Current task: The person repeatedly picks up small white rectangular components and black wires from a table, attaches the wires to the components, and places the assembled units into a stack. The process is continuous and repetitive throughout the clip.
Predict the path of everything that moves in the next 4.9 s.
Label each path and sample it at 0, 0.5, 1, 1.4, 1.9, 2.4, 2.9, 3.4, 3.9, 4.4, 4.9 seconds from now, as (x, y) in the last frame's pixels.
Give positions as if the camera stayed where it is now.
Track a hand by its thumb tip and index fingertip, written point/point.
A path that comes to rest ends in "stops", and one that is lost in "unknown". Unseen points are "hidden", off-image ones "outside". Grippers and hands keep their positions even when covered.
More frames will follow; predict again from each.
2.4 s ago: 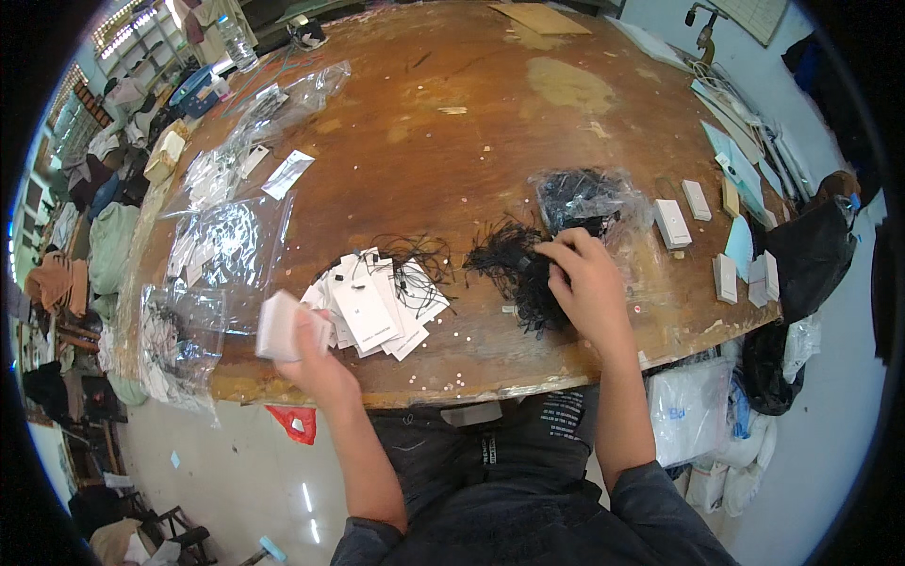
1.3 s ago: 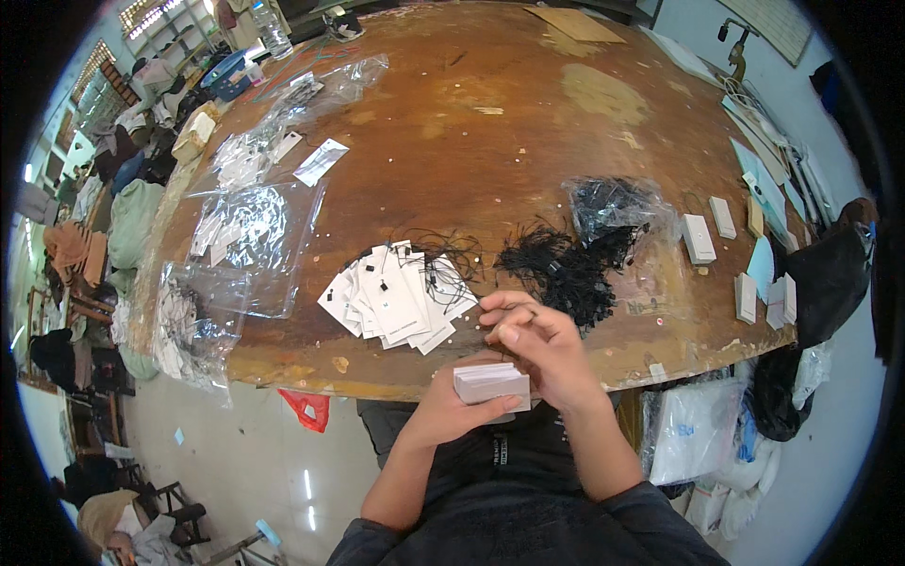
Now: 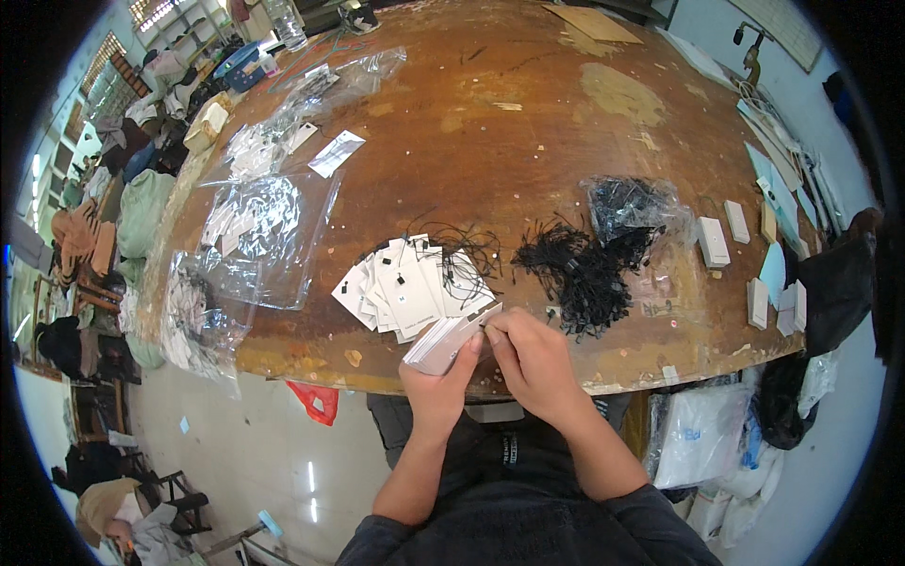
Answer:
stack of white tags: (440, 344) (450, 352) (460, 388) (326, 322) (480, 374) (500, 384) (528, 365) (460, 332) (444, 346) (480, 391) (366, 343)
black string loop: hidden hidden hidden hidden hidden (527, 325) (580, 324) (505, 307) hidden hidden hidden
left hand: (474, 336)/(464, 324) (482, 343)/(471, 329) (484, 358)/(472, 338) (350, 297)/(333, 293) (504, 373)/(502, 356) (529, 392)/(532, 373) (543, 376)/(546, 349) (480, 331)/(476, 308) (474, 340)/(466, 322) (487, 367)/(489, 356) (401, 329)/(385, 311)
right hand: (492, 336)/(495, 332) (496, 333)/(498, 331) (588, 267)/(588, 286) (597, 253)/(602, 260) (527, 330)/(543, 338) (545, 336)/(558, 343) (637, 282)/(626, 304) (518, 321)/(516, 305) (491, 323)/(494, 321) (549, 267)/(556, 290) (552, 282)/(535, 272)

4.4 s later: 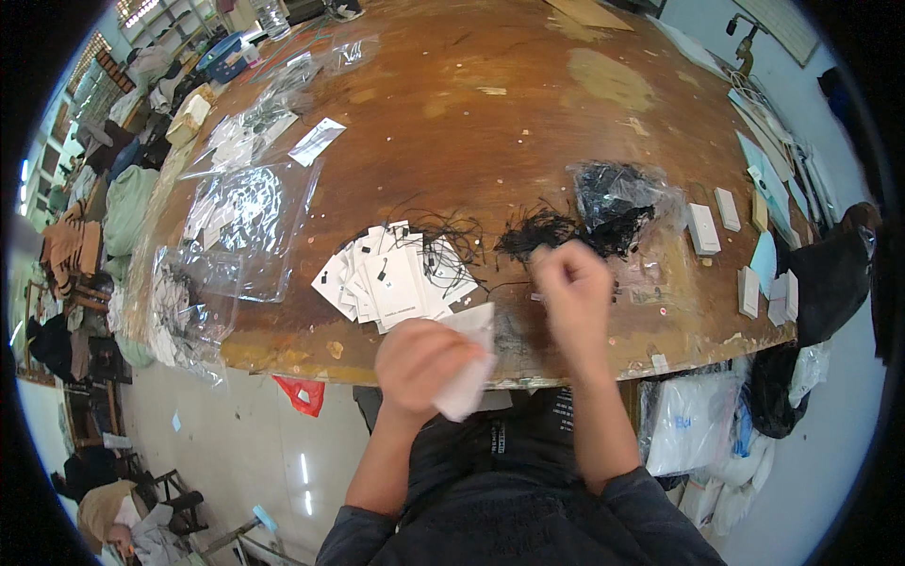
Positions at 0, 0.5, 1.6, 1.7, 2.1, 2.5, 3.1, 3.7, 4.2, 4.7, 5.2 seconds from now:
stack of white tags: (464, 382) (346, 334) (454, 363) (387, 329) (429, 321) (431, 312) (425, 316) (433, 342) (420, 334) (394, 310) (438, 334)
white paper tag: hidden hidden hidden hidden (453, 310) (454, 310) (461, 311) (461, 303) (432, 288) (404, 272) (404, 272)
left hand: (470, 357)/(472, 346) (381, 319)/(365, 301) (491, 387)/(491, 354) (424, 340)/(423, 306) (459, 318)/(454, 296) (451, 316)/(450, 293) (452, 308)/(442, 291) (463, 322)/(452, 310) (443, 302)/(427, 290) (414, 309)/(408, 282) (472, 340)/(469, 317)
right hand: (533, 254)/(541, 277) (537, 269)/(519, 258) (507, 354)/(506, 339) (548, 318)/(550, 321) (481, 320)/(491, 315) (471, 318)/(473, 295) (502, 294)/(497, 288) (477, 307)/(477, 302) (574, 243)/(583, 254) (571, 237)/(580, 245) (618, 245)/(606, 247)

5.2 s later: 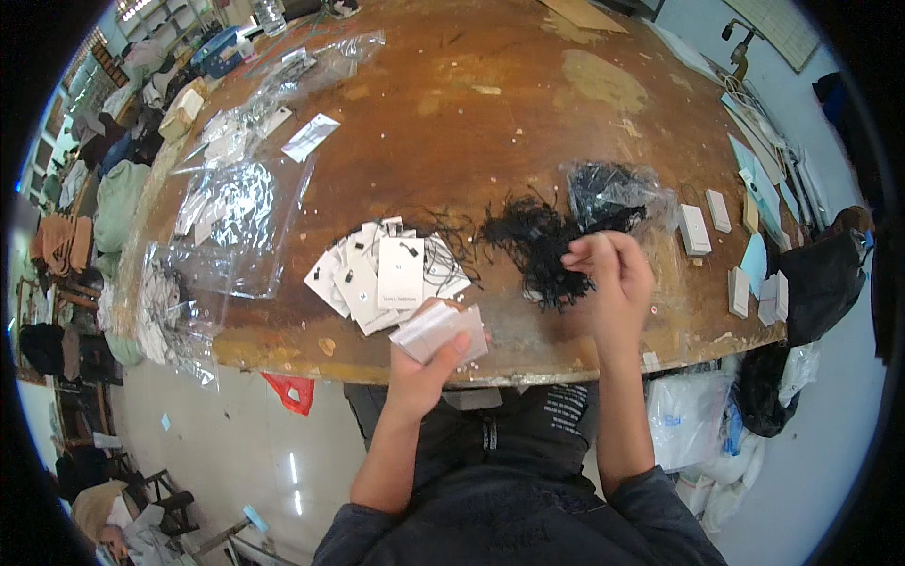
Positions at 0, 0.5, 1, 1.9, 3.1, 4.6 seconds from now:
stack of white tags: (431, 331) (476, 362) (417, 328) (372, 291) (504, 358) (448, 364)
white paper tag: (472, 334) (501, 368) (457, 305) (409, 277) (409, 297) (409, 297)
black string loop: (577, 262) (518, 321) hidden hidden hidden hidden
left hand: (465, 337)/(462, 314) (497, 374)/(500, 338) (448, 319)/(437, 304) (403, 280)/(389, 264) (532, 376)/(531, 329) (470, 327)/(458, 325)
right hand: (611, 243)/(599, 246) (611, 252)/(594, 259) (476, 312)/(478, 310) (583, 238)/(585, 247) (527, 306)/(517, 318) (575, 237)/(575, 257)

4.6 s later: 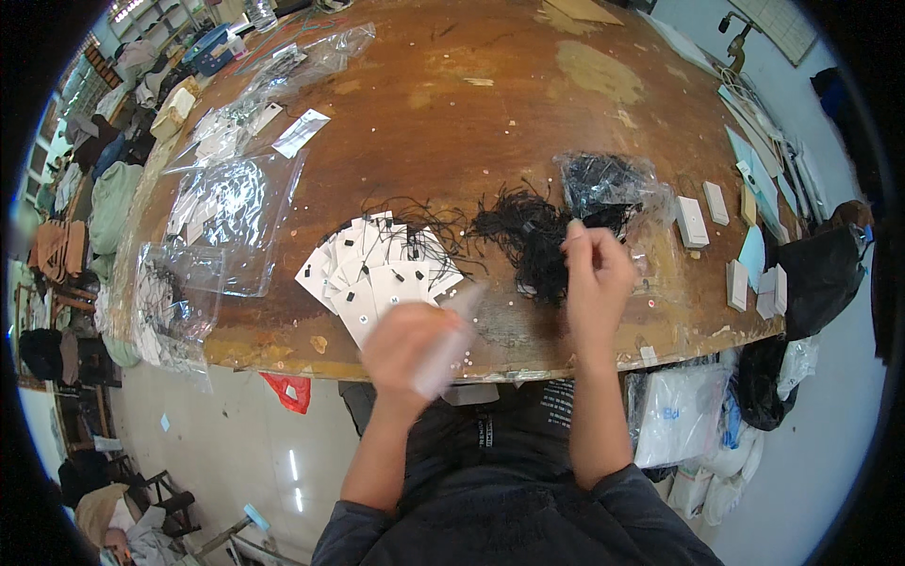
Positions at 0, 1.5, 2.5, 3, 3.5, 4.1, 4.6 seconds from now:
stack of white tags: (440, 361) (414, 309) (363, 317) (424, 322) (500, 370) (420, 318) (415, 328)
white paper tag: hidden (450, 315) (411, 294) (442, 276) stops
left hand: (462, 323)/(450, 321) (435, 310)/(425, 285) (422, 322)/(404, 309) (425, 325)/(424, 308) (522, 379)/(524, 364) (449, 310)/(437, 289) (448, 319)/(438, 299)
right hand: (570, 230)/(570, 250) (506, 290)/(509, 291) (552, 242)/(561, 254) (581, 234)/(585, 250) (565, 273)/(557, 280) (473, 315)/(477, 311) (476, 300)/(476, 300)

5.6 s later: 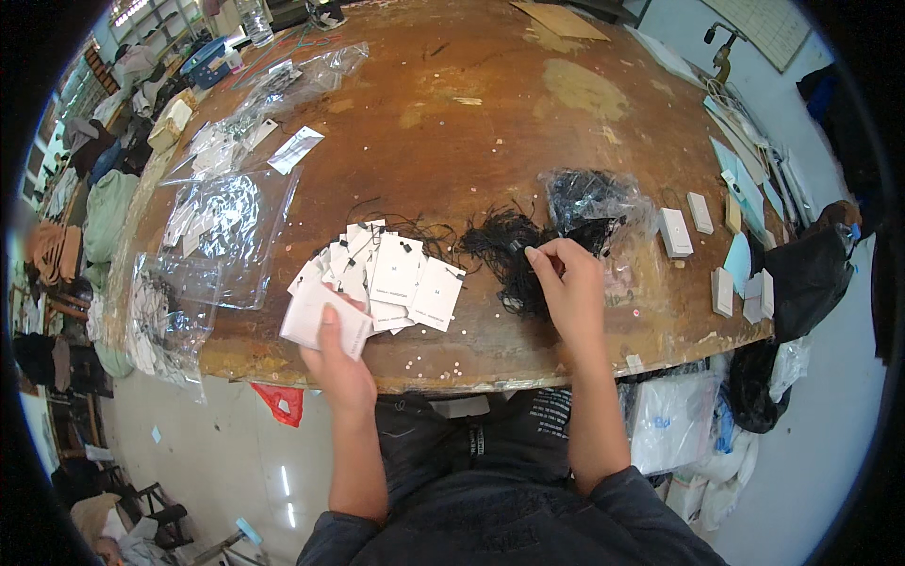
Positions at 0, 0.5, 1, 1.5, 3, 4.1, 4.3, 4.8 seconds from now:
stack of white tags: (322, 320) (373, 334) (416, 347) (478, 366) (416, 336) (327, 314) (373, 332) (475, 367)
white paper tag: hidden (406, 330) (448, 346) (500, 377) (453, 318) (391, 272) stops
white paper tag: hidden hidden hidden hidden hidden hidden (406, 333) (502, 383)
left hand: (331, 304)/(328, 284) (397, 327)/(379, 305) (450, 347)/(443, 324) (500, 378)/(499, 351) (451, 331)/(445, 312) (332, 304)/(324, 285) (384, 323)/(373, 301) (503, 376)/(497, 342)
right hand: (534, 254)/(543, 263) (533, 265)/(545, 268) (565, 264)/(565, 272) (499, 324)/(495, 328) (469, 321)/(469, 317) (537, 266)/(545, 272) (557, 263)/(560, 264) (517, 323)/(500, 315)

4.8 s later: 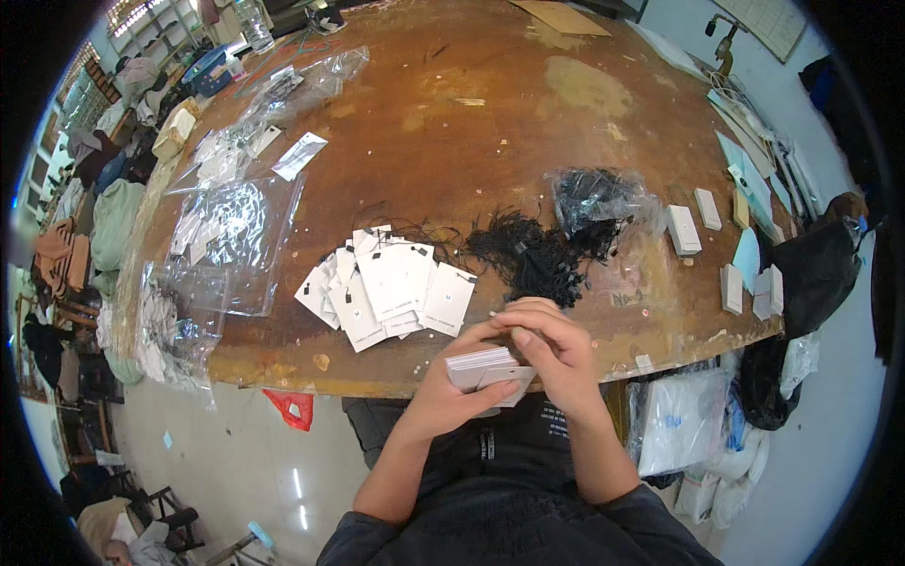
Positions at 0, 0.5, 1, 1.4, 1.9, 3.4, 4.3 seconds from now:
stack of white tags: (484, 371) (409, 332) (410, 349) (442, 366) (365, 331) (428, 354) (322, 314)
white paper tag: (511, 386) (443, 352) (447, 320) (474, 392) (416, 323) (452, 372) (375, 300)
black string loop: hidden hidden hidden hidden (518, 339) (452, 325) (383, 284)
left hand: (512, 380)/(505, 345) (437, 342)/(431, 313) (447, 336)/(437, 324) (462, 362)/(471, 353) (407, 318)/(388, 304) (448, 350)/(452, 339) (352, 303)/(331, 290)
right hand: (524, 326)/(508, 318) (584, 273)/(582, 255) (462, 321)/(465, 319) (478, 308)/(485, 319) (539, 317)/(539, 306) (456, 333)/(466, 335) (550, 248)/(558, 255)

